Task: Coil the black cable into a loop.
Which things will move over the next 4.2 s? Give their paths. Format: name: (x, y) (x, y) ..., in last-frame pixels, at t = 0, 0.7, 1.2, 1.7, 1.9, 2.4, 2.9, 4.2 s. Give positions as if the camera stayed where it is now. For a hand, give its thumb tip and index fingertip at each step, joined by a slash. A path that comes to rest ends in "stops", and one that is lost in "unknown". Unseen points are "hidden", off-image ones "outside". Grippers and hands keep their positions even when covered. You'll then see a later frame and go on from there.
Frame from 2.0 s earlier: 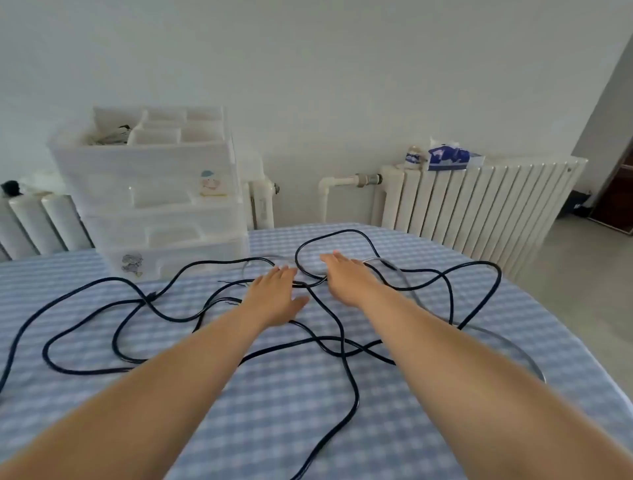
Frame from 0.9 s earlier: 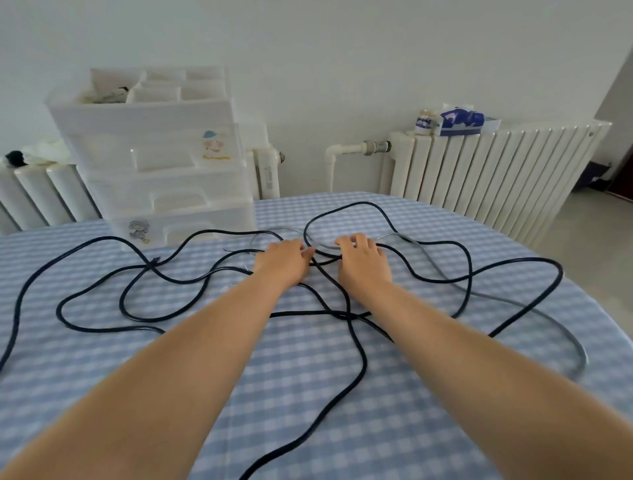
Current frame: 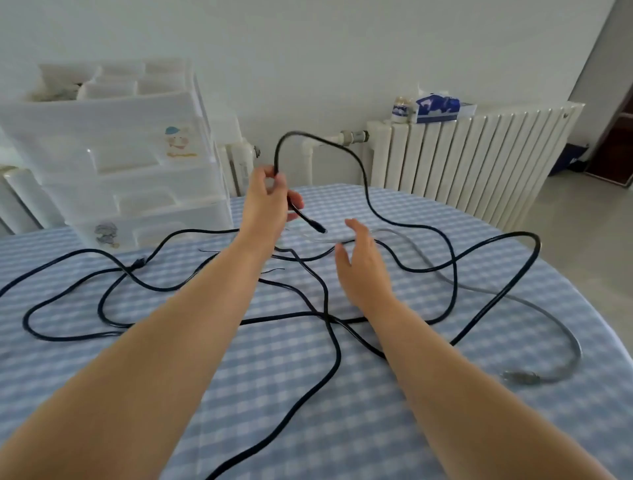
long black cable: (321, 282) (264, 222) (246, 234) (258, 292) (252, 280) (289, 270) (276, 261) (280, 249)
left hand: (279, 174)/(284, 174) (252, 231)/(228, 268) (167, 207)/(191, 187) (242, 221)/(249, 191) (233, 216)/(231, 179) (252, 214)/(256, 269) (228, 204)/(229, 239) (276, 226)/(293, 290)
right hand: (339, 244)/(347, 221) (285, 221)/(291, 202) (287, 253)/(270, 241) (245, 298)/(229, 240) (263, 284)/(253, 268) (262, 216)/(313, 243) (282, 199)/(309, 239) (256, 273)/(299, 240)

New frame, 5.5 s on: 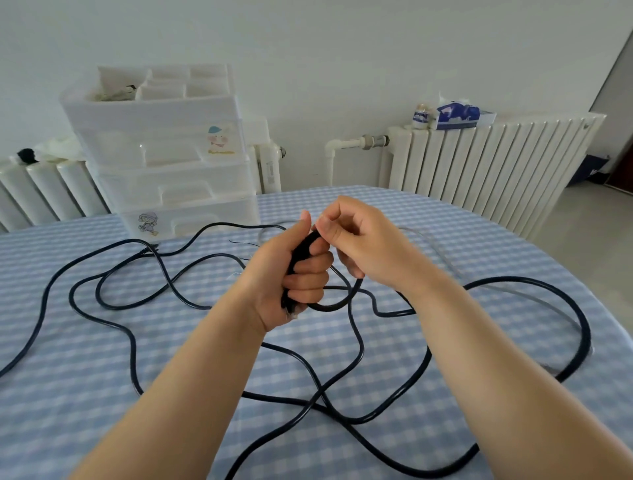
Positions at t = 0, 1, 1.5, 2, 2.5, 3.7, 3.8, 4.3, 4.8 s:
long black cable: (302, 252) (276, 224) (307, 224) (350, 276) (341, 328) (311, 258) (296, 248) (283, 249) (307, 228)
left hand: (311, 214)/(313, 251) (221, 208)/(219, 224) (322, 227)/(318, 248) (353, 246)/(334, 295) (344, 225)/(321, 273) (266, 210)/(270, 226) (248, 201)/(253, 214) (269, 200)/(277, 230) (332, 229)/(346, 246)
right hand: (316, 220)/(322, 235) (347, 258)/(336, 244) (322, 287)/(336, 288) (329, 283)/(343, 260) (353, 238)/(355, 275) (323, 292)/(316, 288) (333, 285)/(336, 293) (319, 300)/(328, 308) (317, 299)/(332, 291)

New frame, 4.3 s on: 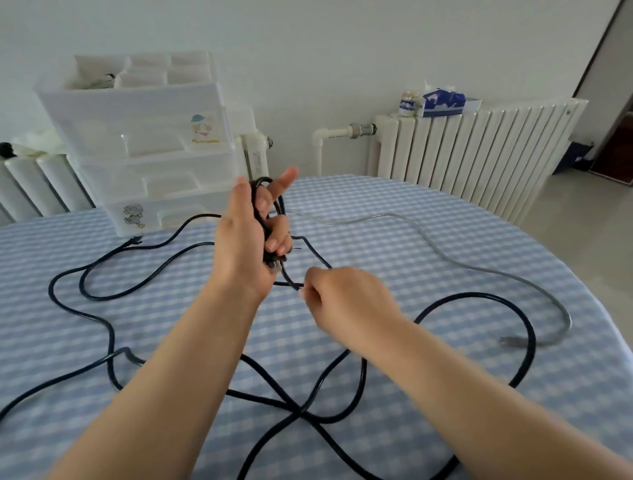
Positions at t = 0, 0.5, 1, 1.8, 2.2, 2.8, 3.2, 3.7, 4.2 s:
long black cable: (267, 233) (291, 211) (322, 254) (337, 265) (336, 280) (338, 297) (334, 299) (343, 296) (341, 300)
left hand: (252, 183)/(259, 212) (315, 211)/(331, 229) (301, 200)/(310, 245) (302, 185)/(316, 215) (298, 193)/(290, 241) (323, 209)/(316, 242) (297, 207)/(300, 245) (323, 212)/(335, 237) (311, 195)/(342, 236)
right hand: (305, 282)/(315, 290) (302, 280)/(316, 270) (302, 269)/(320, 249) (346, 218)/(335, 239) (345, 219)/(328, 252) (364, 201)/(381, 254) (360, 217)/(327, 237) (373, 215)/(344, 235) (369, 213)/(354, 237)

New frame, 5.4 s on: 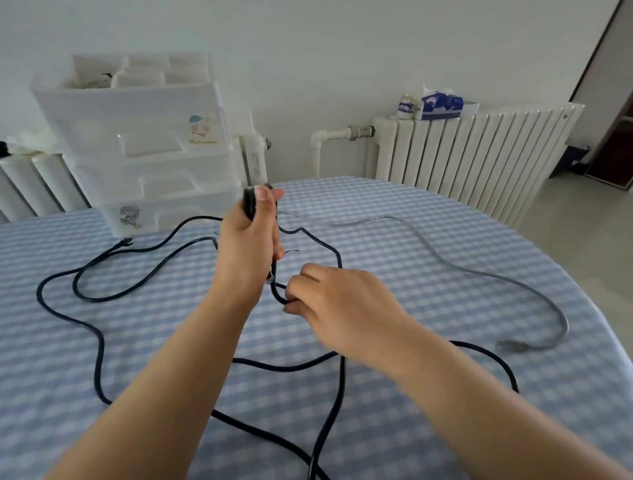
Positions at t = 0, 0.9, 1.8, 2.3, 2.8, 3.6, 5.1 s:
long black cable: (274, 277) (343, 294) (296, 243) (267, 245) (274, 238) (312, 233) (295, 262)
left hand: (259, 185)/(286, 194) (347, 247)/(331, 280) (233, 187)/(277, 191) (208, 183)/(260, 184) (198, 179)/(265, 179) (344, 255)/(317, 255) (314, 219)/(275, 249)
right hand: (280, 300)/(291, 298) (355, 226)/(344, 221) (324, 275)/(312, 260) (316, 300)/(311, 247) (307, 292)/(315, 285) (312, 299)/(309, 307) (325, 247)/(317, 268)

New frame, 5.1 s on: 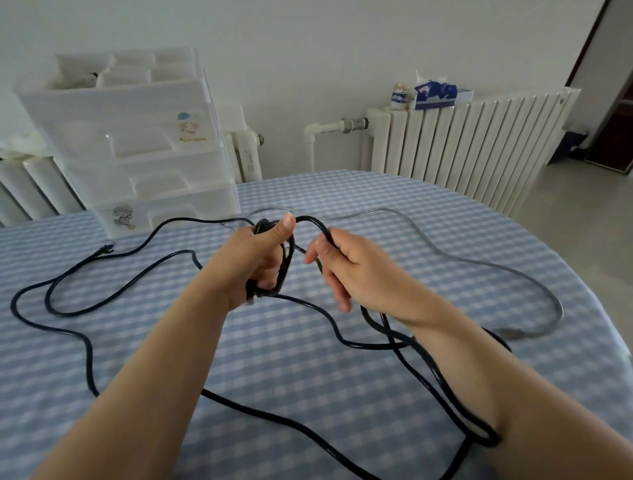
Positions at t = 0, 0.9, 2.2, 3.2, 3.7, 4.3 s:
long black cable: (286, 257) (286, 230) (296, 238) (289, 240) (249, 220) (241, 213)
left hand: (304, 214)/(266, 246) (226, 168)/(256, 192) (320, 244)/(309, 271) (318, 267)/(286, 255) (273, 214)/(258, 234) (259, 203)/(251, 232)
right hand: (316, 241)/(309, 263) (325, 243)/(321, 249) (307, 290)/(297, 273) (337, 256)/(362, 267) (317, 282)/(312, 267) (298, 275)/(299, 276)

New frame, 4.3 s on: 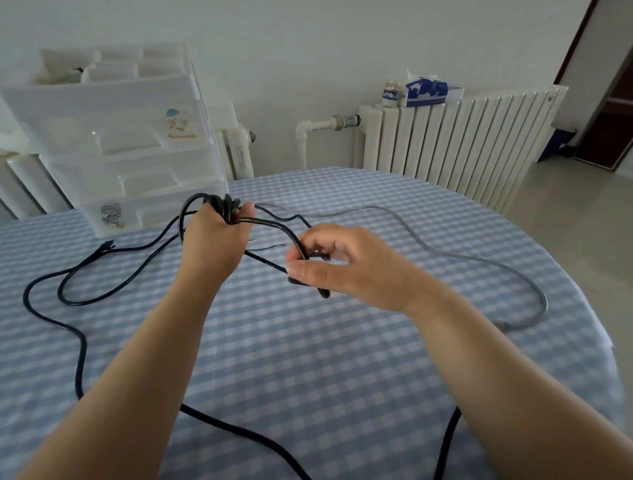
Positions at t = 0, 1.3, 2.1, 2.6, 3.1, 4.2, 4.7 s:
long black cable: (229, 210) (224, 205) (310, 258) (299, 236) (299, 242) (244, 211) (248, 212)
left hand: (249, 200)/(240, 228) (247, 193)/(245, 216) (273, 195)/(301, 241) (237, 173)/(287, 193) (243, 174)/(291, 198) (177, 149)/(229, 164) (164, 158)/(221, 163)
right hand: (286, 271)/(288, 272) (282, 294)/(293, 278) (328, 215)/(338, 225) (322, 221)/(342, 234) (342, 226)/(338, 237) (333, 263)/(334, 271) (309, 269)/(295, 268)

